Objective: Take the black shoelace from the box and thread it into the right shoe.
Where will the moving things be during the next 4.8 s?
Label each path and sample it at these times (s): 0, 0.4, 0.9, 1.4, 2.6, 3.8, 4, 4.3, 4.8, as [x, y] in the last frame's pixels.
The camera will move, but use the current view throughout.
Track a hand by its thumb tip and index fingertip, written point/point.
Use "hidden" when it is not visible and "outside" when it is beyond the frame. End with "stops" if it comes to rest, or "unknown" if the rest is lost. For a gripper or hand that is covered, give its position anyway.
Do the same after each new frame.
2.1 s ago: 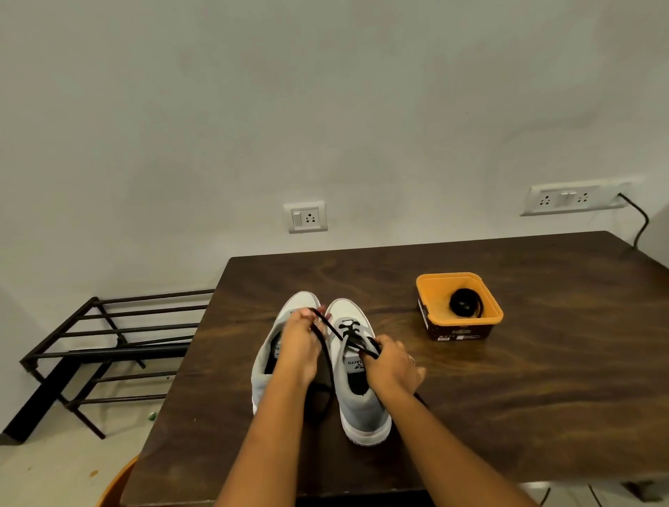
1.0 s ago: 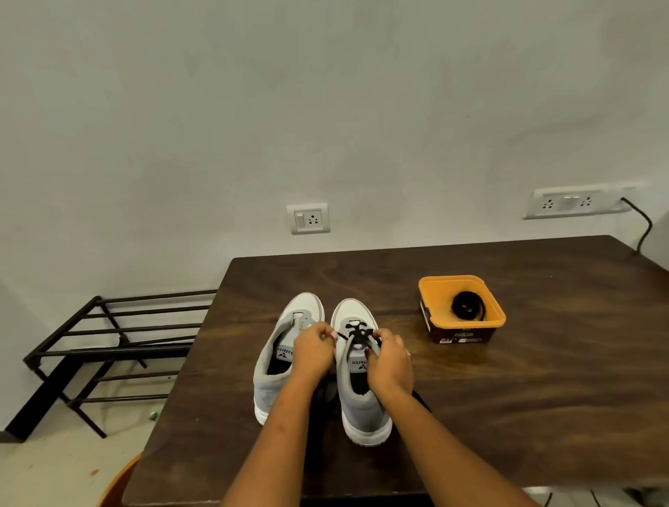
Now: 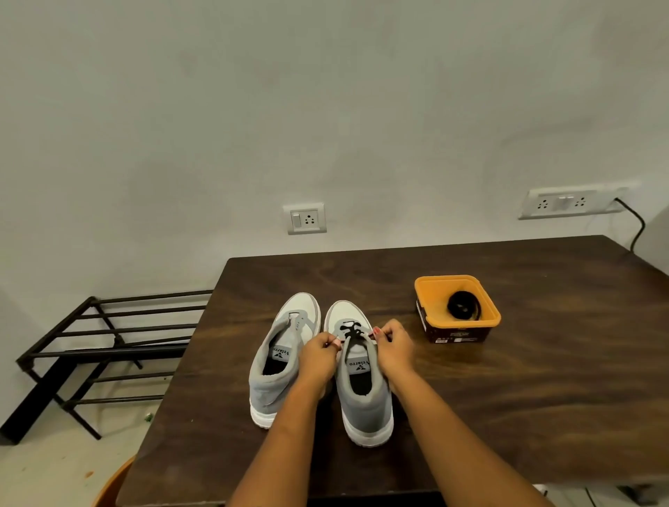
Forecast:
black shoelace: [352, 332] [354, 331] [356, 327] [345, 301] [344, 311] [350, 294] [354, 304] [347, 320] [353, 317]
left hand: [334, 345]/[342, 349] [331, 343]/[337, 346] [362, 310]/[366, 316] [334, 262]/[349, 281] [316, 256]/[337, 257] [306, 278]/[325, 278] [313, 287]/[329, 284] [320, 286]/[333, 288] [312, 318]/[321, 318]
right hand: [379, 331]/[380, 340] [384, 325]/[384, 335] [348, 292]/[356, 309] [371, 256]/[355, 252] [370, 305]/[357, 307] [430, 183]/[424, 181] [388, 248]/[383, 232] [346, 319]/[337, 306] [413, 281]/[407, 283]

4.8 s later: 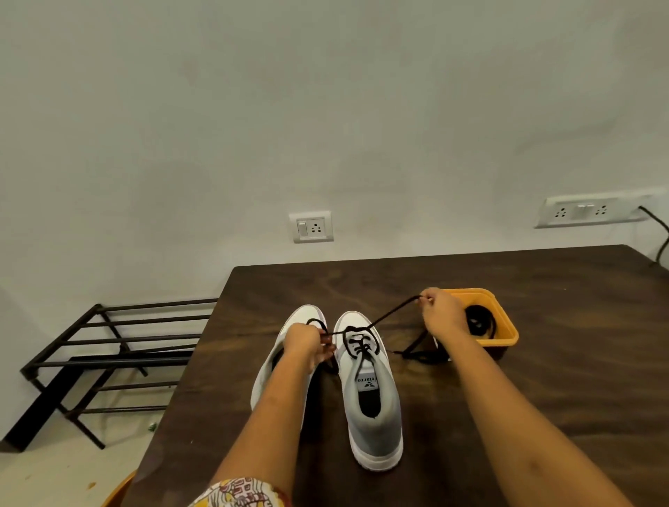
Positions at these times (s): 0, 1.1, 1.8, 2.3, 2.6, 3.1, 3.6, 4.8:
black shoelace: [361, 335] [368, 343] [374, 339] [366, 329] [364, 345] [361, 360] stops
left hand: [317, 335]/[326, 335] [351, 343]/[353, 346] [342, 311]/[353, 325] [352, 300]/[364, 301] [358, 320]/[371, 315] [356, 331]/[361, 326] [354, 327]/[358, 325] [347, 340]/[358, 346]
right hand: [424, 297]/[418, 299] [388, 332]/[393, 340] [410, 292]/[404, 303] [371, 297]/[358, 296] [372, 333]/[361, 334] [372, 321]/[353, 310] [362, 327]/[360, 316] [358, 344]/[349, 326]

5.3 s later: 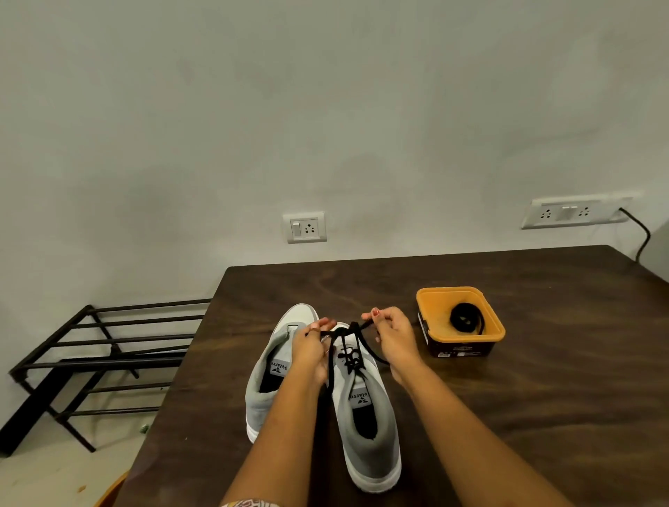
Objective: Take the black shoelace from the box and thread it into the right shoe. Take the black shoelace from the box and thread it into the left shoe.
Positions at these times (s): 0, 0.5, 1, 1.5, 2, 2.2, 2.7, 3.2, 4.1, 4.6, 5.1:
grey and white sneaker: [364, 410] [364, 410] [364, 410] [362, 400] [359, 395] [357, 394] [362, 374] [372, 354] [376, 352] [363, 364] [363, 364]
black shoelace: [350, 341] [353, 364] [355, 362] [352, 355] [369, 310] stops
black shoelace: [465, 318] [465, 318] [465, 318] [465, 318] [465, 318] [465, 318] [465, 318] [465, 318] [445, 306] [286, 298] [298, 356]
left hand: [317, 326]/[333, 323] [320, 351]/[326, 351] [323, 351]/[337, 338] [365, 382]/[352, 345] [360, 365]/[344, 312] [358, 378]/[328, 336] [351, 361]/[352, 341] [370, 328]/[371, 307] [385, 318]/[404, 309] [335, 316]/[333, 290] [244, 328]/[270, 331]
right hand: [372, 309]/[369, 319] [403, 327]/[400, 337] [385, 345]/[378, 346] [352, 351]/[338, 347] [362, 359]/[377, 340] [354, 365]/[374, 343] [376, 354]/[372, 346] [411, 299]/[417, 289] [442, 320]/[442, 318] [317, 286]/[312, 275] [345, 349]/[325, 316]

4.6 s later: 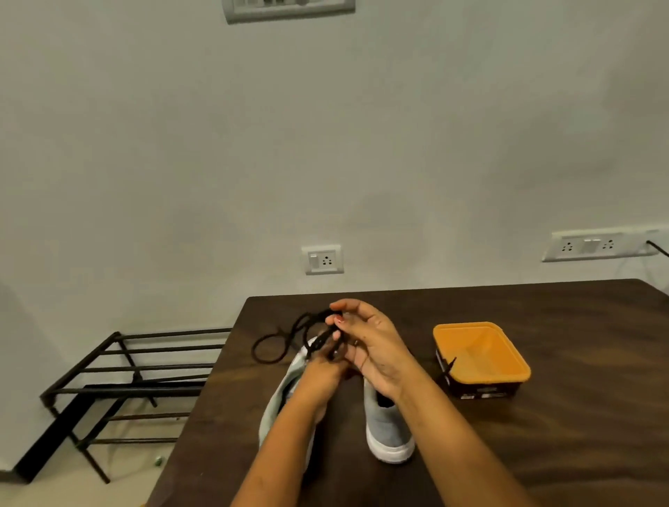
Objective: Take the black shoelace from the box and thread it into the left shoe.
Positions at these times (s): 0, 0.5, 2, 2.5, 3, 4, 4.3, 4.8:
grey and white sneaker: [387, 408] [387, 408] [387, 408] [387, 408] [387, 408] [387, 408] [382, 388] [390, 378]
grey and white sneaker: [289, 402] [289, 402] [289, 402] [289, 402] [289, 402] [316, 462] [321, 456] [322, 445]
black shoelace: [305, 332] [315, 391] [331, 445] [327, 448] [323, 483] outside stops
left hand: [352, 351]/[350, 325] [264, 360]/[288, 364] [283, 367]/[297, 352] [307, 364]/[311, 387] [300, 402]/[300, 434] [338, 427]/[342, 426] [332, 425]/[339, 406] [329, 404]/[338, 390]
right hand: [334, 321]/[330, 310] [362, 385]/[342, 350] [419, 357]/[401, 356] [349, 359]/[342, 387] [369, 394]/[342, 377] [350, 394]/[349, 396] [374, 390]/[361, 385] [382, 393]/[374, 379]

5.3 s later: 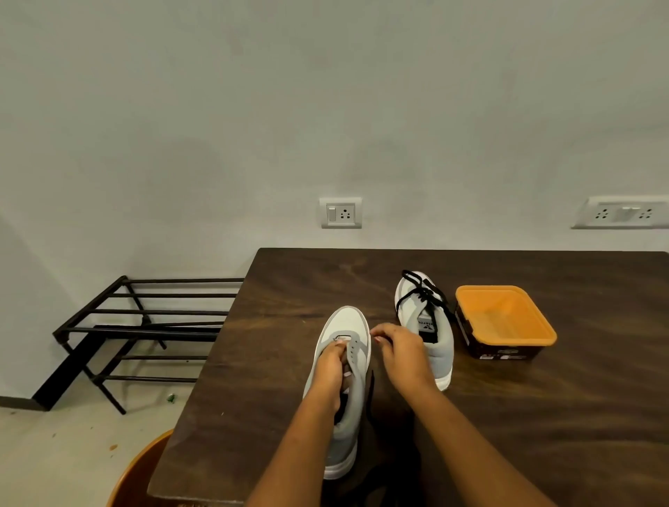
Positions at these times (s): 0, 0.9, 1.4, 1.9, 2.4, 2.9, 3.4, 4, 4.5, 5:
black shoelace: [389, 439] [393, 444] [391, 442] [392, 440] [391, 444] [390, 436] [375, 405] [386, 423] [337, 315] [352, 340]
left hand: [344, 343]/[360, 347] [350, 348]/[361, 347] [344, 349]/[362, 350] [353, 351]/[359, 354] [351, 346]/[355, 340] [337, 334]/[352, 335] [265, 262]/[266, 259] [341, 330]/[341, 330] [287, 273]/[287, 270] [320, 294]/[313, 301]
right hand: [381, 337]/[370, 329] [369, 338]/[365, 334] [351, 345]/[345, 342] [362, 348]/[347, 342] [366, 351]/[350, 344] [365, 344]/[353, 338] [368, 344]/[354, 342] [368, 353]/[355, 338] [368, 351]/[356, 341] [376, 364]/[380, 340]

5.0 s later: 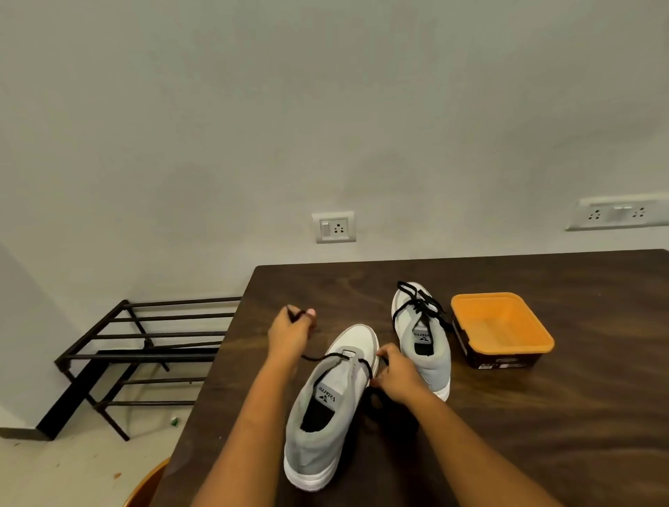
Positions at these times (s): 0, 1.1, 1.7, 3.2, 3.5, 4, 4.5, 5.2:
grey and white sneaker: [327, 407] [328, 405] [327, 420] [332, 446] [340, 467] [343, 408] [337, 412] [337, 416]
black shoelace: [345, 356] [333, 332] [357, 358] [384, 431] [391, 436] [341, 363] stops
left hand: [311, 312]/[305, 319] [284, 284]/[290, 291] [320, 249]/[336, 252] [340, 451]/[332, 427] [331, 431]/[325, 414] [333, 362]/[333, 360] [331, 364]/[335, 369] [329, 363]/[334, 369]
right hand: [372, 379]/[376, 355] [368, 368]/[349, 350] [374, 290]/[373, 300] [392, 353]/[377, 364] [376, 375]/[372, 384] [348, 362]/[342, 368] [343, 367]/[340, 369] [343, 367]/[343, 374]

